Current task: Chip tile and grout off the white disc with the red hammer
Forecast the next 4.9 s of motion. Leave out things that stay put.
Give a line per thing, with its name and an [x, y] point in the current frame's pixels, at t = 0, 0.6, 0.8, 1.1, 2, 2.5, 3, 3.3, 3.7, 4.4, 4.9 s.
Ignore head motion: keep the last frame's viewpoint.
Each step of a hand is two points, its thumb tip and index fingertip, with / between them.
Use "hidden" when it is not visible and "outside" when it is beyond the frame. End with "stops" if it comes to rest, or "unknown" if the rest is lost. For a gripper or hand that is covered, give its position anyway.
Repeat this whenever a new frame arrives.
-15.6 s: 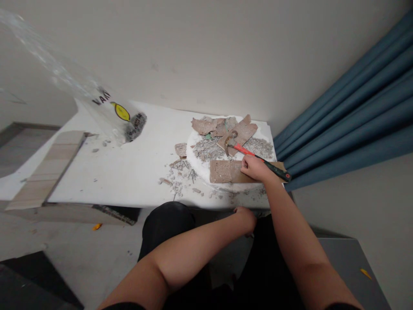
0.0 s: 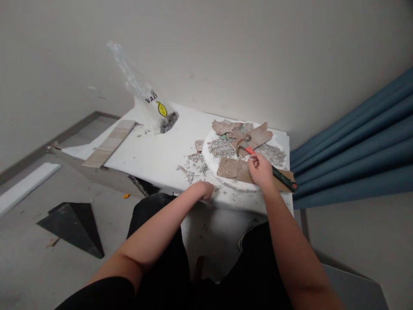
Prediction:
red and black claw hammer: [259, 158] [259, 158] [259, 158] [259, 158] [259, 158] [259, 158] [261, 161] [260, 159] [259, 158] [261, 182] [261, 181]
right hand: [249, 160]/[248, 160] [268, 168]/[268, 163] [267, 172]/[268, 166] [264, 175]/[269, 165] [263, 172]/[267, 164] [262, 171]/[267, 163] [264, 170]/[268, 163] [265, 168]/[267, 163] [265, 170]/[264, 163] [269, 197]/[266, 178] [268, 198]/[267, 179]

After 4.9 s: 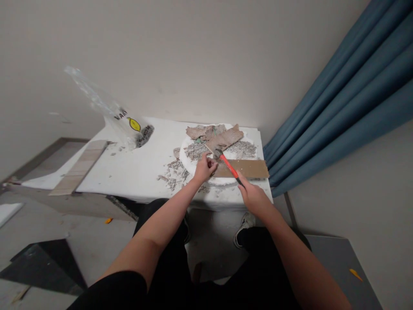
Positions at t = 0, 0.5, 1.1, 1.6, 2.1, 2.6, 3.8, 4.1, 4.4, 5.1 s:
red and black claw hammer: [235, 174] [237, 174] [234, 176] [230, 178] [244, 173] [243, 171] [244, 172] [245, 172] [244, 172] [238, 175]
left hand: [216, 166]/[212, 156] [216, 166]/[212, 156] [212, 164]/[209, 153] [200, 157]/[197, 147] [183, 185]/[180, 184] [185, 168]/[182, 170] [218, 163]/[216, 164] [218, 163]/[216, 164] [218, 163]/[217, 163] [218, 166]/[214, 157]
right hand: [241, 187]/[238, 171] [241, 188]/[238, 171] [240, 189]/[237, 173] [237, 191]/[235, 175] [248, 183]/[246, 170] [247, 183]/[246, 170] [248, 183]/[246, 169] [248, 183]/[245, 169] [249, 183]/[246, 169] [243, 187]/[240, 171]

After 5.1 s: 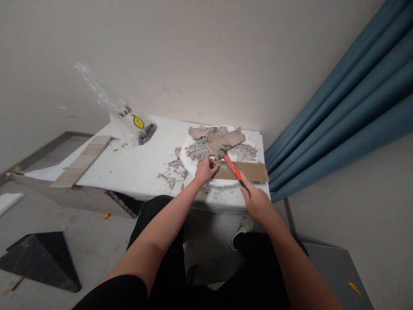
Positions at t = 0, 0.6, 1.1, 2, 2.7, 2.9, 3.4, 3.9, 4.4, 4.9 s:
red and black claw hammer: [238, 176] [239, 175] [239, 176] [239, 176] [236, 178] [239, 175] [234, 181] [249, 174] stops
left hand: [218, 165]/[216, 156] [219, 166]/[216, 156] [219, 166]/[217, 156] [219, 166]/[217, 154] [218, 166]/[216, 155] [219, 167]/[215, 153] [191, 152]/[189, 144] [185, 177]/[183, 175] [180, 171]/[178, 168] [196, 151]/[197, 149]
right hand: [242, 188]/[241, 172] [242, 188]/[242, 171] [243, 189]/[242, 171] [242, 189]/[241, 172] [241, 191]/[239, 173] [242, 189]/[242, 171] [240, 191]/[238, 176] [251, 184]/[251, 170] stops

